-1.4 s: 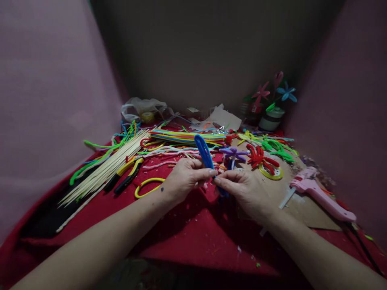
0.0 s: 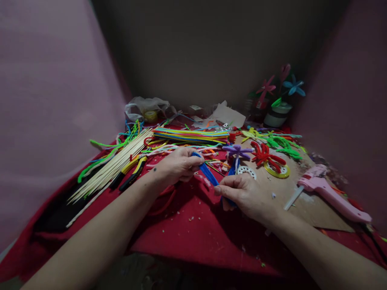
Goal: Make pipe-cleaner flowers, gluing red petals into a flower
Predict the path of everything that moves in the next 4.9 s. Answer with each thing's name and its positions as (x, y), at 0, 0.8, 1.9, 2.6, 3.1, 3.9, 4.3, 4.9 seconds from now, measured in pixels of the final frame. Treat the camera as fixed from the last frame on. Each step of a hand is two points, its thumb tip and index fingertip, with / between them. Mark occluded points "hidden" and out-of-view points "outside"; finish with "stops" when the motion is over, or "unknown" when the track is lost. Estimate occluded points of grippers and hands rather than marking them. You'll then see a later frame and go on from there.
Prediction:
folded blue pipe-cleaner petal: (213, 180) (214, 181) (226, 160) (237, 159) (230, 164) (235, 179) (235, 180) (222, 173)
left hand: (209, 161)/(198, 165) (200, 165)/(196, 169) (213, 158)/(212, 164) (221, 176)/(222, 179) (219, 188)/(216, 189) (220, 207)/(218, 214) (237, 194)/(226, 203) (220, 166)/(218, 167)
right hand: (215, 190)/(221, 203) (216, 189)/(224, 202) (223, 171)/(222, 175) (228, 165)/(229, 172) (221, 169)/(222, 177) (236, 158)/(232, 169) unknown

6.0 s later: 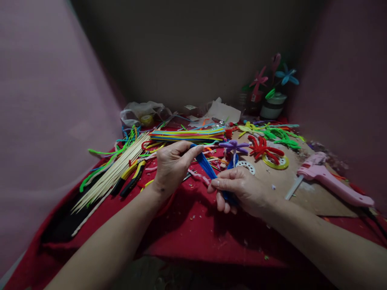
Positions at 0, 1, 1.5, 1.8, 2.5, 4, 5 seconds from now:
left hand: (203, 147)/(197, 157) (217, 166)/(214, 169) (212, 158)/(203, 167) (206, 151)/(200, 160) (204, 147)/(199, 161) (202, 152)/(193, 158) (217, 166)/(207, 172)
right hand: (211, 182)/(210, 194) (211, 183)/(209, 193) (211, 184)/(212, 193) (211, 183)/(214, 195) (213, 183)/(213, 191) (210, 189)/(214, 201) (216, 180)/(218, 187)

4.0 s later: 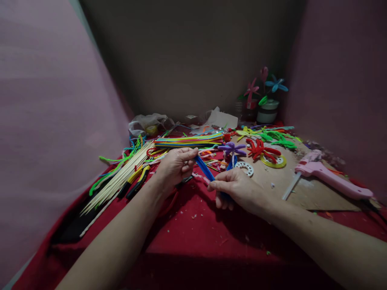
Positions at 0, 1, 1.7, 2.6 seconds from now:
folded blue pipe-cleaner petal: (209, 175) (209, 165) (217, 162) (214, 161)
left hand: (200, 152)/(193, 158) (215, 163)/(206, 170) (219, 164)/(215, 169) (218, 179)/(216, 178)
right hand: (209, 186)/(213, 196) (214, 176)/(216, 183) (217, 171)/(218, 176) (216, 176)/(214, 170)

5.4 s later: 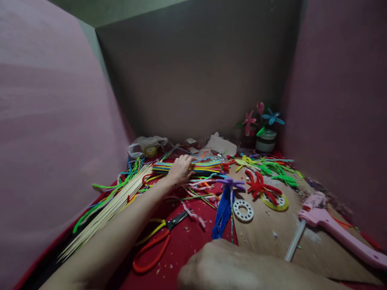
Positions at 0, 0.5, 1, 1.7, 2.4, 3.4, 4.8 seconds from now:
right hand: outside (230, 164)/(226, 166) (216, 166)/(215, 164) (228, 160)/(229, 163) (227, 168)/(224, 172) (216, 168)/(216, 170) (224, 192)/(226, 198)

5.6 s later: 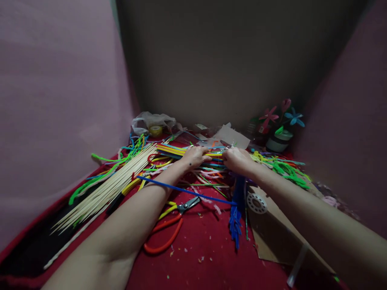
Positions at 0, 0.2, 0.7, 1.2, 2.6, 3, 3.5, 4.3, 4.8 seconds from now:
blue pipe cleaner: (186, 192) (186, 192) (186, 192) (186, 192) (213, 168) (207, 172) (205, 171) (217, 182) (230, 197)
blue pipe cleaner: hidden hidden (309, 104) (145, 218) (213, 167) (208, 171) (206, 171) (219, 183) (233, 197)
bundle of multicolored pipe cleaners: (195, 154) (195, 154) (197, 154) (199, 155) (223, 171) stops
left hand: (212, 158)/(211, 155) (211, 160)/(211, 157) (209, 160)/(210, 156) (210, 158)/(210, 152) (219, 162)/(220, 166) (205, 160)/(206, 162) (208, 164)/(206, 165) (222, 175)/(213, 178) (243, 194)/(232, 200)
right hand: (227, 160)/(225, 161) (233, 159)/(229, 159) (342, 131)/(339, 131) (221, 203)/(222, 209) (245, 209)/(239, 203) (247, 215)/(236, 207) (237, 214)/(230, 210) (235, 219)/(228, 219) (233, 205)/(229, 209)

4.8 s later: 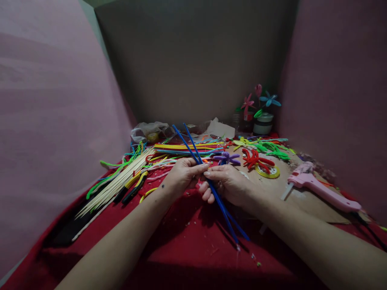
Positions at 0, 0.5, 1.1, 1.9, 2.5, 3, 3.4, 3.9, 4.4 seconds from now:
left hand: (210, 166)/(204, 174) (210, 169)/(207, 174) (205, 169)/(202, 168) (205, 170)/(205, 171) (206, 177)/(203, 179) (206, 170)/(207, 169) (207, 170)/(206, 169) (201, 173)/(205, 172) (202, 175)/(205, 179)
right hand: (205, 177)/(201, 180) (208, 176)/(204, 176) (206, 171)/(206, 175) (207, 175)/(205, 179) (208, 161)/(209, 182) (207, 171)/(206, 174) (203, 172)/(208, 176) (205, 177)/(207, 176) (207, 177)/(210, 178)

